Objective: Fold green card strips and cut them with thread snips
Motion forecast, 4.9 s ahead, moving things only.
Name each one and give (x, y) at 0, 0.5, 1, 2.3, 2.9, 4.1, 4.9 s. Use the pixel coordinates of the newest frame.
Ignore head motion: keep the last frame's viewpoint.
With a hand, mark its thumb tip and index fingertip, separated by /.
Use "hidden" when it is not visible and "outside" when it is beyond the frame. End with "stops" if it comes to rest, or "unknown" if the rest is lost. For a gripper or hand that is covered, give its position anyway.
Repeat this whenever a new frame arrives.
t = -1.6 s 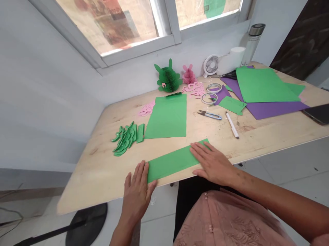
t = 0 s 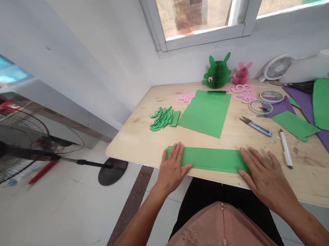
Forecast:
folded green card strip: (209, 159) (205, 157) (201, 157) (204, 158) (206, 158) (203, 157) (203, 159)
left hand: (190, 164)/(183, 146) (190, 162)/(186, 144) (214, 172)/(213, 152) (184, 167)/(180, 150) (177, 162)/(180, 150) (167, 161)/(169, 145) (168, 161)/(171, 146)
right hand: (242, 172)/(241, 151) (239, 171)/(239, 151) (219, 173)/(216, 153) (224, 173)/(220, 155) (190, 176)/(185, 161) (168, 163)/(168, 149) (205, 169)/(202, 152)

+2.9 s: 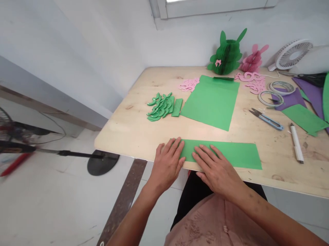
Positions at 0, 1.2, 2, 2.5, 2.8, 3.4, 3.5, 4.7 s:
left hand: (184, 157)/(185, 144) (171, 155)/(174, 138) (172, 155)/(176, 139) (176, 155)/(178, 138) (216, 165)/(213, 144) (175, 153)/(172, 138) (172, 154)/(169, 138) (217, 165)/(220, 147)
right hand: (198, 171)/(192, 155) (174, 158)/(172, 142) (215, 164)/(210, 146) (229, 165)/(223, 146) (229, 165)/(224, 147) (229, 166)/(224, 146) (230, 166)/(225, 145) (236, 165)/(228, 147)

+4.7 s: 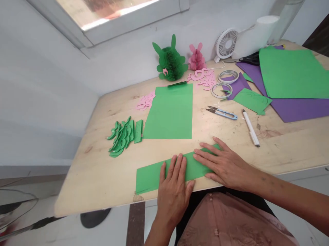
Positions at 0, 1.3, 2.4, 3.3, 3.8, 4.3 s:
folded green card strip: (182, 167) (180, 169) (180, 171) (189, 174) (188, 182) (187, 183)
left hand: (190, 180)/(187, 159) (213, 182)/(200, 155) (158, 197)/(154, 179) (167, 199)/(163, 182) (179, 206)/(176, 195) (192, 197)/(194, 195)
right hand: (205, 173)/(193, 157) (215, 173)/(204, 156) (217, 178)/(207, 159) (215, 162)/(207, 154) (223, 176)/(214, 169) (214, 188)/(205, 181)

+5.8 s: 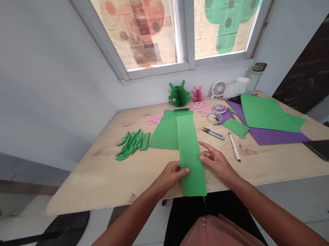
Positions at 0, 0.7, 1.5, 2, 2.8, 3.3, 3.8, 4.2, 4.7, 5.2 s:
folded green card strip: (190, 154) (190, 156) (187, 153) (188, 152) (201, 159) (201, 158) (199, 159) (196, 159) (202, 160) (220, 170)
left hand: (194, 171)/(197, 170) (185, 156)/(184, 148) (184, 164)/(183, 147) (182, 167)/(180, 149) (181, 190)/(187, 180) (180, 192)/(185, 182) (179, 193)/(185, 182) (184, 205)/(192, 191) (197, 199)/(206, 189) (225, 208)/(231, 205)
right hand: (199, 155)/(197, 141) (201, 153)/(198, 141) (184, 175)/(174, 163) (196, 171)/(190, 176) (195, 192)/(188, 194) (197, 197)/(189, 196) (196, 196)/(188, 197) (208, 183)/(199, 183) (217, 178)/(207, 168) (221, 152)/(224, 136)

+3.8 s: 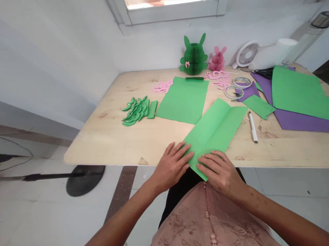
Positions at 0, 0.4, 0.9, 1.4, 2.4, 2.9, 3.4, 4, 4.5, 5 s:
folded green card strip: (213, 136) (210, 136) (217, 137) (234, 149) (225, 159) stops
left hand: (188, 164)/(194, 155) (192, 174)/(201, 165) (205, 172)/(216, 165) (233, 183)/(240, 182) (192, 160)/(194, 160) (190, 161)/(193, 157) (180, 153)/(184, 155) (176, 145)/(179, 138) (181, 139)/(180, 131) (183, 144)/(186, 139)
right hand: (206, 169)/(197, 169) (221, 160)/(212, 159) (233, 157)/(225, 146) (239, 132)/(245, 116) (232, 162)/(215, 157) (218, 163)/(212, 157) (219, 162)/(213, 158) (195, 159)/(199, 155) (197, 148)/(191, 129) (193, 144)/(188, 140)

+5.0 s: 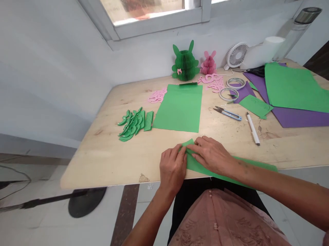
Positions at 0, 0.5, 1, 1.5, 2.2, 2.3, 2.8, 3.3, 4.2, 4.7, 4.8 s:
folded green card strip: (227, 168) (227, 171) (227, 171) (228, 170) (227, 170) (226, 169) (226, 168) (225, 168) (222, 165) stops
left hand: (184, 154)/(187, 148) (187, 161)/(188, 149) (187, 161)/(187, 149) (186, 162)/(186, 149) (187, 165)/(184, 148) (188, 166)/(185, 148) (188, 167)/(184, 148) (188, 168)/(183, 148) (185, 166)/(184, 150) stops

